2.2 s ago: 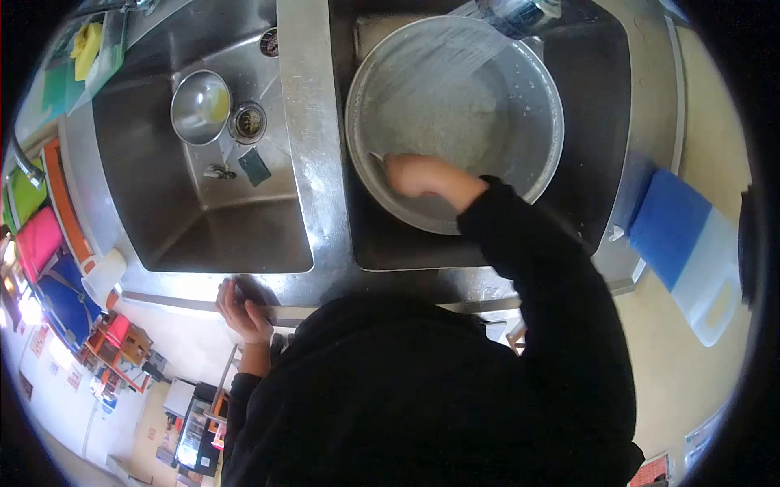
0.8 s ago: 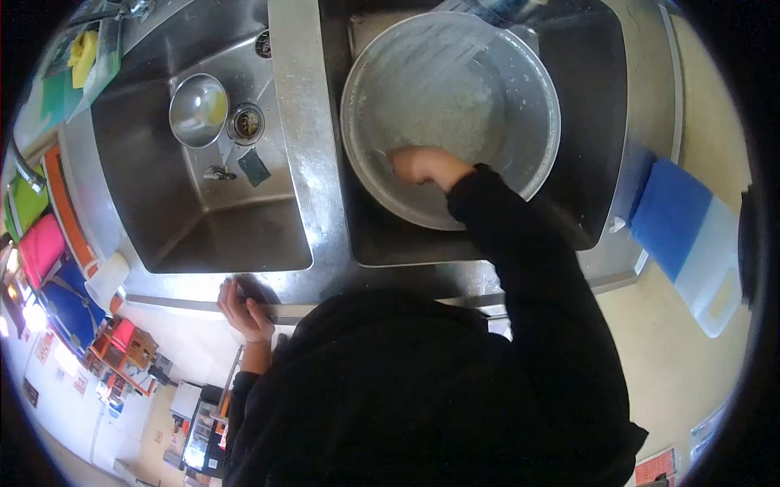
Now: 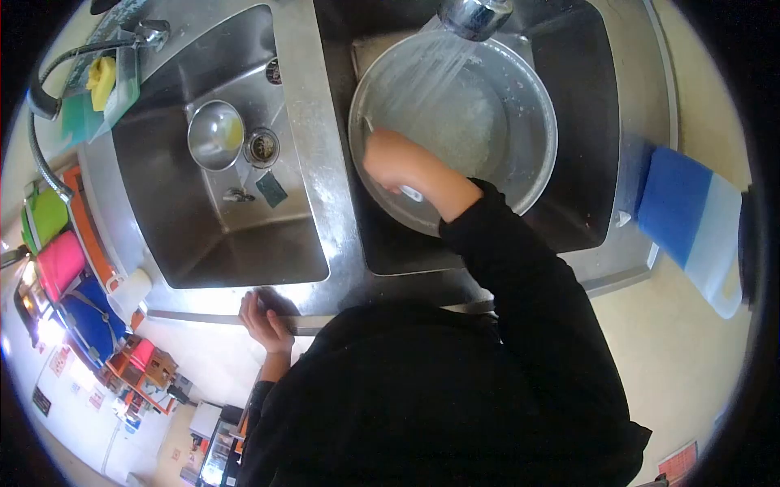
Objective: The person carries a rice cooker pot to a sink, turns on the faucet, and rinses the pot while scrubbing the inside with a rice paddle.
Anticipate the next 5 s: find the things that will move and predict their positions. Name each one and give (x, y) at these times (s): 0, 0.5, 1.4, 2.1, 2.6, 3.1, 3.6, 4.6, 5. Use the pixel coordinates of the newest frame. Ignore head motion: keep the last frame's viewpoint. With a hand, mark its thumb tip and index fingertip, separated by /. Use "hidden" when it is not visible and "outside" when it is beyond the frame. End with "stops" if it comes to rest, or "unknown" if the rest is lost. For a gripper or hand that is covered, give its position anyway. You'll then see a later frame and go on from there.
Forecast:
white plastic rice paddle: (384, 156) (396, 151) (375, 137) (377, 146) (385, 148) (383, 147) (420, 170) (466, 220) (407, 209)
left hand: (269, 311)/(254, 294) (269, 309)/(255, 293) (271, 312)/(255, 295) (271, 311)/(256, 293) (270, 309)/(256, 292) (269, 309)/(254, 292) (267, 308)/(252, 296) outside (356, 449)/(360, 423)
right hand: (384, 175)/(389, 175) (398, 159)/(399, 155) (369, 147)/(370, 144) (387, 170)/(386, 163) (394, 168)/(396, 166) (375, 144)/(376, 147) (432, 183)/(435, 181) (469, 229)/(477, 220) (411, 229)/(422, 214)

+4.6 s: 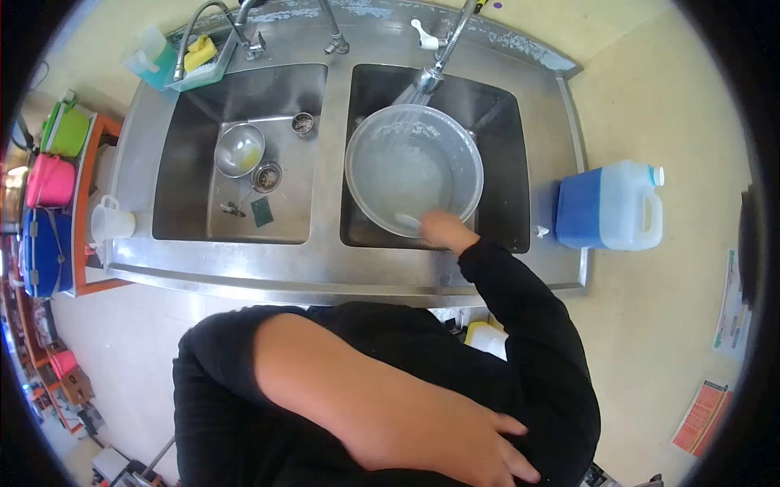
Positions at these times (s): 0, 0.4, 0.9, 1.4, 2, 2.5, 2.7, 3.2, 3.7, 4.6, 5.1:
white plastic rice paddle: (417, 224) (376, 211) (481, 182) (475, 169) (454, 173) (445, 165) (442, 162) (455, 205) (447, 166) (384, 198) (372, 197)
left hand: outside (321, 309)/(334, 269) (291, 243)/(289, 220) (255, 242)/(237, 229) (252, 240)/(232, 228) (252, 236)/(232, 224) (253, 237)/(233, 225) (252, 238)/(232, 224) (246, 242)/(227, 230) (244, 251)/(229, 235) (244, 254)/(230, 237)
right hand: (419, 228)/(425, 227) (376, 225)/(385, 219) (471, 193)/(485, 188) (477, 173)/(483, 163) (455, 183)/(458, 179) (449, 209)/(451, 208) (439, 178)/(441, 181) (455, 201)/(457, 194) (443, 175)/(447, 175) (374, 199)/(375, 197) (368, 194)/(368, 192)

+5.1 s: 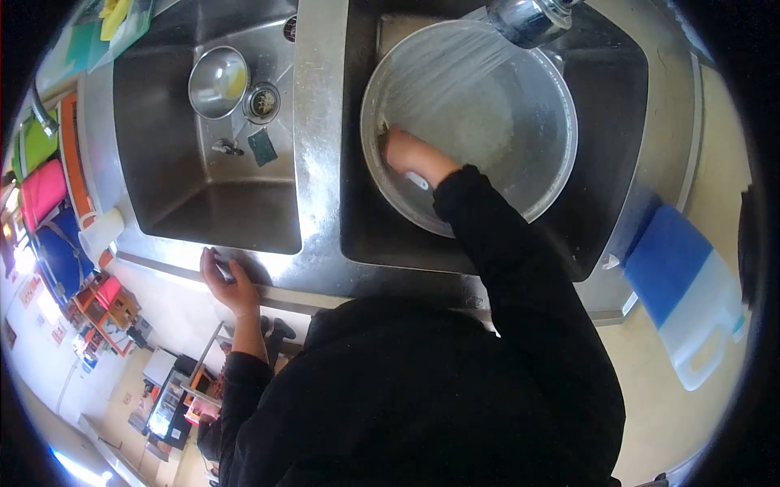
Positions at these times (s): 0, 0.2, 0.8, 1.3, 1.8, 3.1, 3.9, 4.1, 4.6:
white plastic rice paddle: (397, 156) (397, 168) (390, 135) (399, 150) (391, 151) (395, 171) (396, 148) (399, 139) (401, 165)
right hand: (392, 155)/(393, 145) (391, 171)/(395, 172) (385, 139)/(382, 132) (394, 153)/(392, 135) (389, 144)/(388, 134) (383, 172)/(382, 151) (389, 157)/(388, 146) (387, 145)/(393, 142) (394, 174)/(395, 169)

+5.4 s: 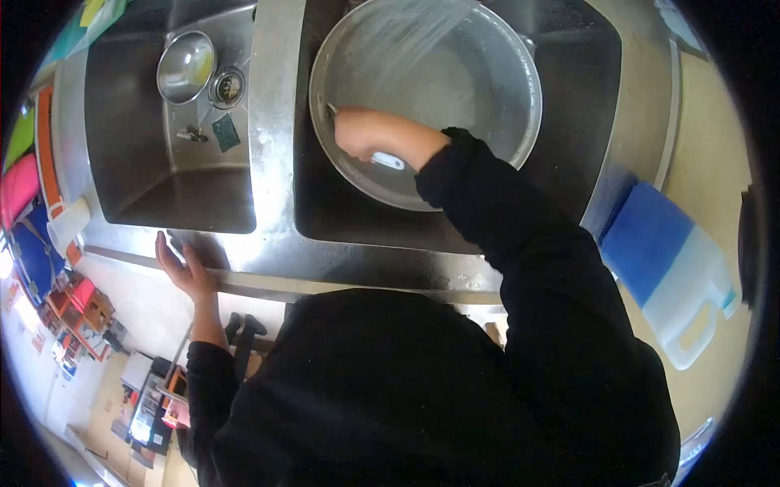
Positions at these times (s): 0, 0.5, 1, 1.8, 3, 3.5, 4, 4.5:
large metal rice cooker pot: (425, 101) (425, 101) (425, 101) (425, 101) (425, 101) (435, 114) (444, 109) (439, 105)
white plastic rice paddle: (357, 138) (360, 142) (359, 136) (363, 149) (361, 139) (374, 185) (556, 155) (537, 108)
right hand: (361, 155)/(358, 148) (359, 151)/(349, 139) (355, 139)/(353, 124) (361, 159)/(363, 151) (345, 147)/(348, 119) (382, 205)/(384, 188) (530, 158)/(555, 155) (537, 121)/(549, 107)

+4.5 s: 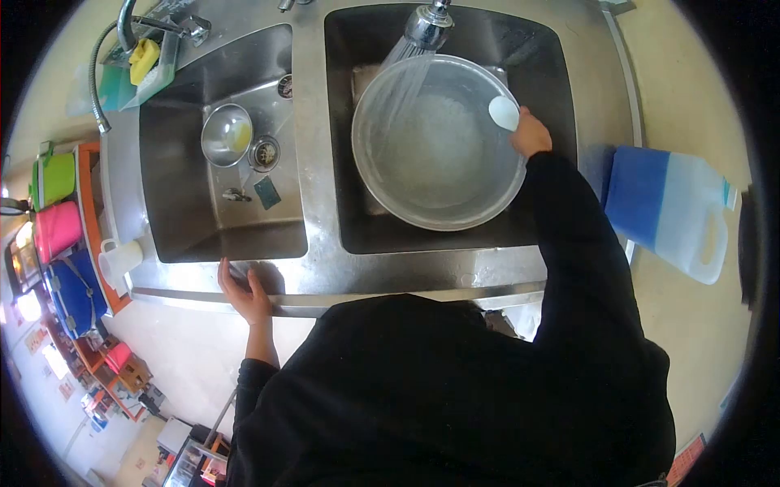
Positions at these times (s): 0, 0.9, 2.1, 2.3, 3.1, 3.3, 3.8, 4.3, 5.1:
white plastic rice paddle: (513, 121) (545, 118) (426, 163) (418, 157) (391, 179) (382, 164) (371, 140) (381, 156) (380, 158)
left hand: (248, 271)/(227, 259) (474, 298)/(481, 288) outside/(466, 485) outside (298, 486)/outside (247, 420)/(284, 443) (333, 80)/(287, 65) (331, 71)/(291, 59) (329, 72)/(289, 63)
right hand: (517, 131)/(522, 116) (535, 79)/(547, 83) (430, 171)/(426, 165) (420, 164)/(414, 153) (394, 176)/(393, 169) (384, 169)/(382, 165) (374, 165)/(375, 154) (373, 158)/(375, 157) (378, 170)/(377, 159)

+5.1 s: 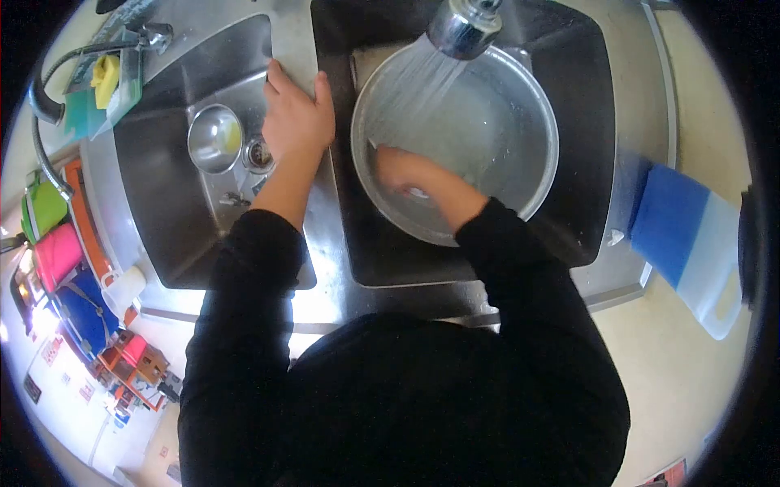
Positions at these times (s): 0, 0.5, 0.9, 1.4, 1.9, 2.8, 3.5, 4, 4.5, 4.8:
white plastic rice paddle: (391, 168) (410, 185) (415, 192) (389, 187) (387, 157) (398, 179) (408, 107) (385, 104) (406, 154) (417, 180)
right hand: (389, 184)/(387, 168) (410, 201)/(399, 186) (410, 204)/(413, 205) (397, 201)/(398, 200) (381, 165)/(380, 160) (398, 203)/(402, 200) (381, 103)/(381, 109) (375, 91)/(373, 98) (384, 168)/(386, 163) (426, 189)/(423, 183)

